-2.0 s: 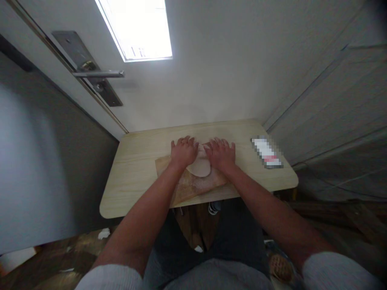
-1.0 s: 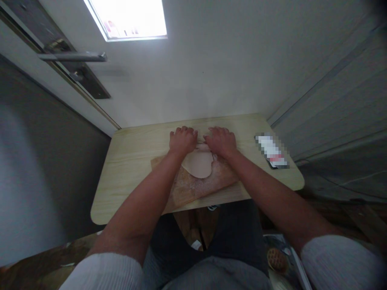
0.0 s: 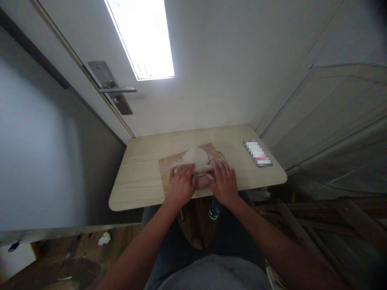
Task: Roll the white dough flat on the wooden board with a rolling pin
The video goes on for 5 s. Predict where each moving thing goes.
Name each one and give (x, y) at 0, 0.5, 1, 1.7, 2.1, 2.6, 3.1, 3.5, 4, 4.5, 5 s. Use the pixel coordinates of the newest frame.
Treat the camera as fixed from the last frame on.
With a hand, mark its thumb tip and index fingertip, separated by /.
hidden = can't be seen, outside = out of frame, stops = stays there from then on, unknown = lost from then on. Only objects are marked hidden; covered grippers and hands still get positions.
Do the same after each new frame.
wooden rolling pin: (197, 168) (195, 178) (188, 178) (181, 171) (184, 171) (195, 179) (190, 179) (183, 179) (179, 177) (178, 175) (183, 175)
left hand: (197, 176)/(195, 166) (188, 186)/(186, 178) (185, 187)/(182, 180) (175, 174)/(174, 170) (182, 178)/(180, 171) (192, 189)/(191, 177) (188, 190)/(185, 180) (182, 189)/(179, 180) (177, 187)/(174, 178) (174, 185)/(173, 176) (179, 190)/(179, 179)
right hand: (209, 176)/(212, 162) (207, 166)/(208, 158) (189, 159)/(194, 151) (177, 144)/(183, 141) (180, 146)/(186, 143) (196, 160)/(199, 154) (187, 158)/(190, 149) (176, 153)/(180, 146) (170, 150)/(177, 144) (170, 146)/(176, 146) (181, 152)/(180, 149)

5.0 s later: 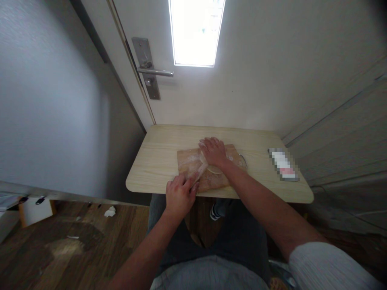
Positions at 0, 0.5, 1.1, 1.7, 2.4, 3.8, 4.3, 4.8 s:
wooden rolling pin: (201, 170) (197, 168) (190, 164) (196, 168) (202, 172) (189, 160) (192, 164) (196, 167)
left hand: (196, 185)/(198, 174) (192, 179)/(192, 170) (182, 169)/(182, 166) (189, 179)/(191, 173) (196, 185)/(198, 171) (177, 157)/(177, 157) (181, 164)/(179, 159) (184, 168)/(183, 163)
right hand: (202, 147)/(200, 143) (195, 144)/(197, 141) (187, 134)/(195, 136) (199, 141)/(202, 139) (214, 154)/(215, 146) (191, 137)/(198, 137) (200, 145)/(205, 138) (208, 167)/(215, 155)

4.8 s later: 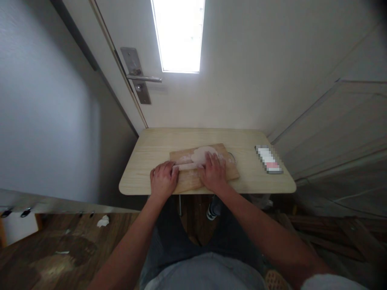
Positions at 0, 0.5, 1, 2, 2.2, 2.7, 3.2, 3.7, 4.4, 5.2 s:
wooden rolling pin: (188, 167) (191, 170) (189, 164) (187, 153) (187, 154) (187, 158) (189, 163) (194, 170) (225, 147) (223, 147)
left hand: (177, 168)/(175, 164) (179, 172)/(177, 165) (178, 160)/(177, 154) (177, 141)/(174, 141) (177, 142)/(175, 143) (178, 149)/(176, 150) (178, 159)/(177, 155) (180, 171)/(179, 163) (198, 150)/(192, 150) (197, 170)/(197, 164)
right hand: (199, 166)/(205, 154) (199, 177)/(207, 162) (198, 165)/(204, 153) (193, 141)/(197, 136) (194, 143)/(198, 137) (196, 152)/(202, 144) (195, 166)/(204, 151) (202, 184)/(207, 170) (226, 157)/(228, 159) (224, 160)/(228, 158)

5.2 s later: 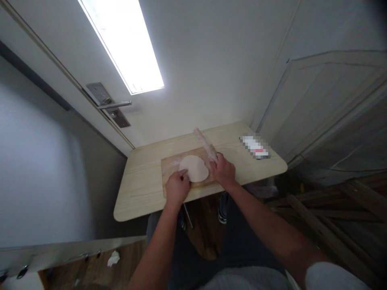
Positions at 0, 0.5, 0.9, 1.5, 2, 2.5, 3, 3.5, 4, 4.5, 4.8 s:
wooden rolling pin: (207, 147) (205, 148) (190, 160) (190, 165) (191, 164) (190, 162) (189, 161) (194, 162) (192, 162) (190, 163) (190, 165)
left hand: (187, 177)/(187, 171) (201, 183)/(198, 175) (182, 166)/(179, 152) (184, 170)/(185, 163) (209, 153)/(206, 148) (208, 150)/(208, 146) (207, 148)/(206, 146) (193, 148)/(197, 143) (188, 163)/(186, 158) (189, 167)/(186, 163) (190, 169)/(186, 165)
right hand: (211, 160)/(215, 157) (210, 160)/(214, 158) (199, 165)/(200, 158) (225, 133)/(206, 134) (225, 136)/(215, 137) (215, 146)/(214, 144) (212, 150)/(210, 149) (212, 159)/(208, 156) (211, 161)/(208, 157) (198, 164)/(201, 161) (197, 166)/(201, 160)

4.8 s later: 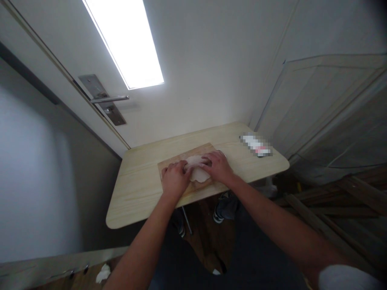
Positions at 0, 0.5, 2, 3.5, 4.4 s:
wooden rolling pin: (191, 164) (193, 163) (196, 161) (200, 152) (198, 146)
left hand: (191, 168)/(187, 164) (192, 165)/(189, 161) (194, 162)/(191, 159) (192, 172)/(183, 161) (197, 180)/(189, 169)
right hand: (199, 165)/(202, 159) (202, 166)/(203, 158) (197, 158)/(206, 161) (209, 158)/(214, 161) (204, 151)/(209, 154)

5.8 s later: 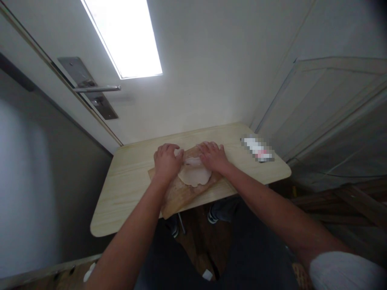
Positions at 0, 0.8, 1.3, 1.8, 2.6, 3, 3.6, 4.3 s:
wooden rolling pin: (192, 161) (192, 160) (192, 159) (193, 160) (193, 164) (194, 169) (192, 163) (191, 161)
left hand: (181, 152)/(179, 150) (182, 149)/(181, 145) (181, 147)/(180, 145) (182, 151)/(181, 147) (184, 162)/(182, 157) (186, 172)/(179, 162) (183, 161)/(179, 154) (181, 152)/(179, 147)
right hand: (201, 155)/(198, 146) (201, 140)/(204, 139) (200, 138)/(203, 139) (201, 144)/(205, 142) (203, 155)/(206, 147) (206, 162)/(208, 154) (201, 152)/(204, 146) (198, 142)/(203, 139)

